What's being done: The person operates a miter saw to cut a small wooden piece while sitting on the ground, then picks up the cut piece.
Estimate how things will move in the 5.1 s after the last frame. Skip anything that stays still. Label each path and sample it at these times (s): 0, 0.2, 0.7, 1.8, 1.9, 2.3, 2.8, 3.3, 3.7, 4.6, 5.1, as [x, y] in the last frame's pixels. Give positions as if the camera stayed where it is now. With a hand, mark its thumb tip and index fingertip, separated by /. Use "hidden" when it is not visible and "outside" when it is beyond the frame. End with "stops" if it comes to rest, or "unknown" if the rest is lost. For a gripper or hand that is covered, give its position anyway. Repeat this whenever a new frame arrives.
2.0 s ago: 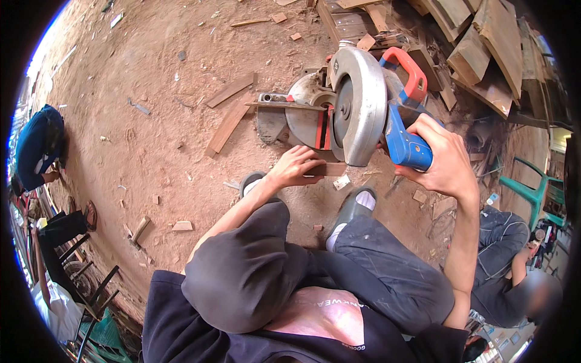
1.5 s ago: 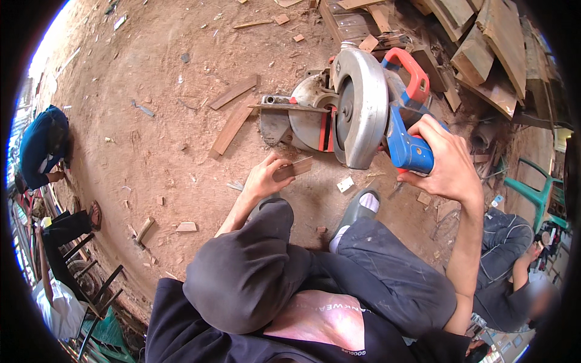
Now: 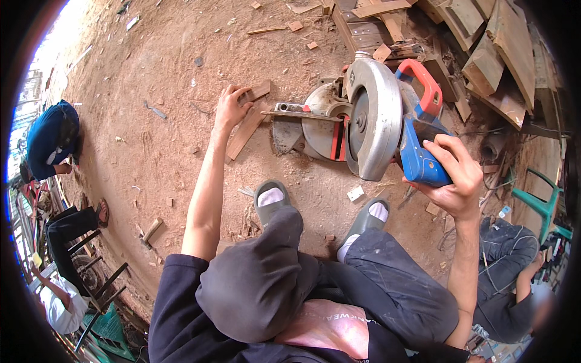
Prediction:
small brown wooden strip: [248, 95] [248, 95] [246, 96] [247, 97] [248, 97] [247, 100] [246, 101] [246, 101] [246, 101] [228, 129] [268, 134]
left hand: [251, 104]/[249, 88] [251, 104]/[248, 88] [250, 106]/[244, 92] [251, 106]/[247, 90] [251, 106]/[247, 90] [238, 103]/[232, 92] [225, 123]/[221, 111] [225, 120]/[224, 110] [225, 120]/[224, 110] [222, 140]/[223, 133] [271, 151]/[268, 139]

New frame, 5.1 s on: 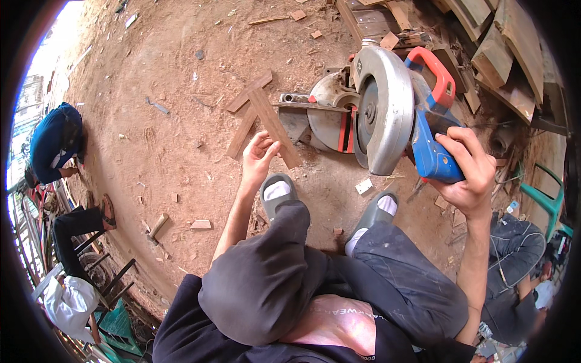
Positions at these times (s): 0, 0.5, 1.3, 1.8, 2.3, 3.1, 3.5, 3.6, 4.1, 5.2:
small brown wooden strip: [273, 126] [281, 137] [324, 128] [323, 133] [325, 128] stops
miter saw with blue and red handles: [392, 112] [392, 111] [394, 110] [395, 109] [397, 110] [388, 123] [383, 124] [383, 124] [380, 126] [378, 124]
left hand: [277, 144]/[274, 131] [278, 147]/[274, 147] [316, 143]/[317, 121] [306, 143]/[309, 128] [318, 142]/[321, 118] [324, 138]/[329, 121] stops
right hand: [428, 173]/[442, 138] [427, 173]/[442, 138] [426, 168]/[442, 137] [426, 171]/[439, 142] [424, 180]/[441, 152] [405, 194]/[415, 180] [404, 196]/[408, 183] [405, 192]/[408, 181] [402, 194]/[401, 183] [397, 194]/[397, 182]

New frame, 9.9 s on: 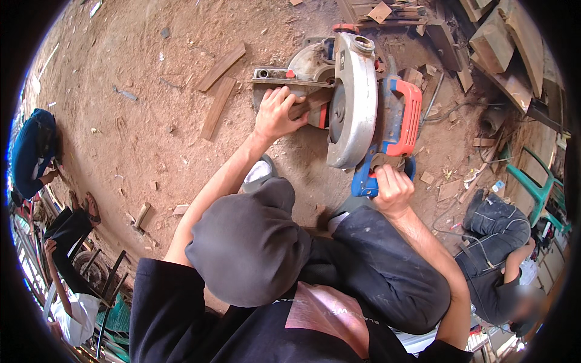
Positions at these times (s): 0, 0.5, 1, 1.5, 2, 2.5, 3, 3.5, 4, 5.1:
small brown wooden strip: [307, 103] [306, 104] [306, 104] [306, 104] [307, 103] [305, 104] [308, 102] [308, 103] [306, 103] [285, 139]
miter saw with blue and red handles: [361, 103] [360, 103] [360, 102] [360, 104] [359, 104] [358, 104] [358, 102] [363, 97] [381, 91] [383, 92]
left hand: [304, 115]/[300, 101] [304, 114]/[299, 102] [304, 114]/[299, 101] [305, 114]/[300, 101] [305, 114]/[299, 101] [304, 114]/[299, 101] [305, 112]/[300, 101] [306, 111]/[302, 99] [305, 110]/[300, 100] [282, 150]/[283, 128]
right hand: [377, 176]/[377, 171] [377, 175]/[377, 171] [376, 176]/[376, 173] [375, 175]/[375, 171] [373, 173]/[374, 171] [372, 172]/[373, 171] [370, 170]/[371, 169] [379, 175]/[379, 161] [411, 165]/[428, 135] [409, 168]/[436, 132]

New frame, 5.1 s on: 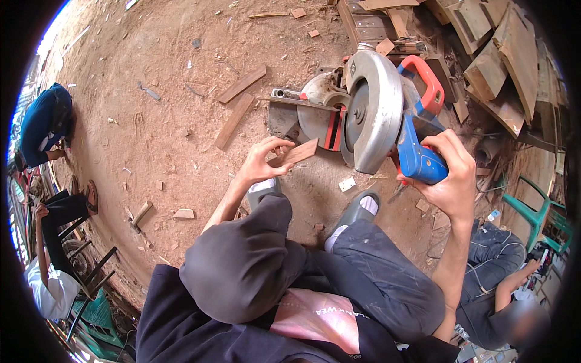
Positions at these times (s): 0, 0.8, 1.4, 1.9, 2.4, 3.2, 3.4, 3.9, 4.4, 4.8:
small brown wooden strip: [293, 155] [298, 134] [292, 134] [298, 140] [303, 133] [314, 124] stops
left hand: [289, 165]/[292, 145] [274, 131]/[276, 122] [265, 130]/[261, 128] [286, 142]/[273, 131] [282, 143]/[270, 127] [312, 134]/[320, 118] stops
right hand: [402, 178]/[425, 144] [405, 178]/[424, 146] [405, 177]/[424, 146] [406, 176]/[425, 147] [408, 175]/[425, 146] [398, 189]/[425, 151] [397, 194]/[426, 154] stops

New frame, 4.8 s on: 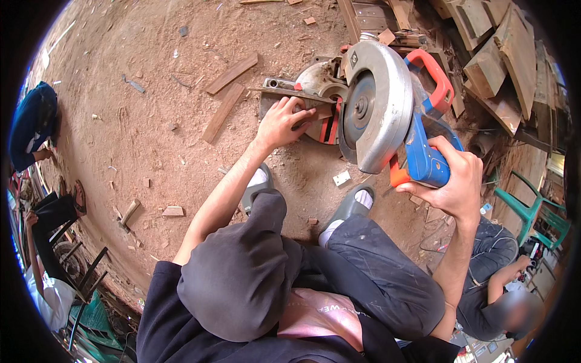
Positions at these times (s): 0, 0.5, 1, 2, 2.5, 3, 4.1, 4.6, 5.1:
miter saw with blue and red handles: [387, 107] [387, 107] [386, 108] [385, 115] [382, 117] [379, 114] [363, 120] stops
right hand: [396, 191]/[427, 151] [397, 191]/[426, 151] [393, 195]/[423, 154] [382, 194]/[420, 162] [383, 196]/[416, 167] [395, 192]/[413, 168] [372, 188]/[380, 178] stops

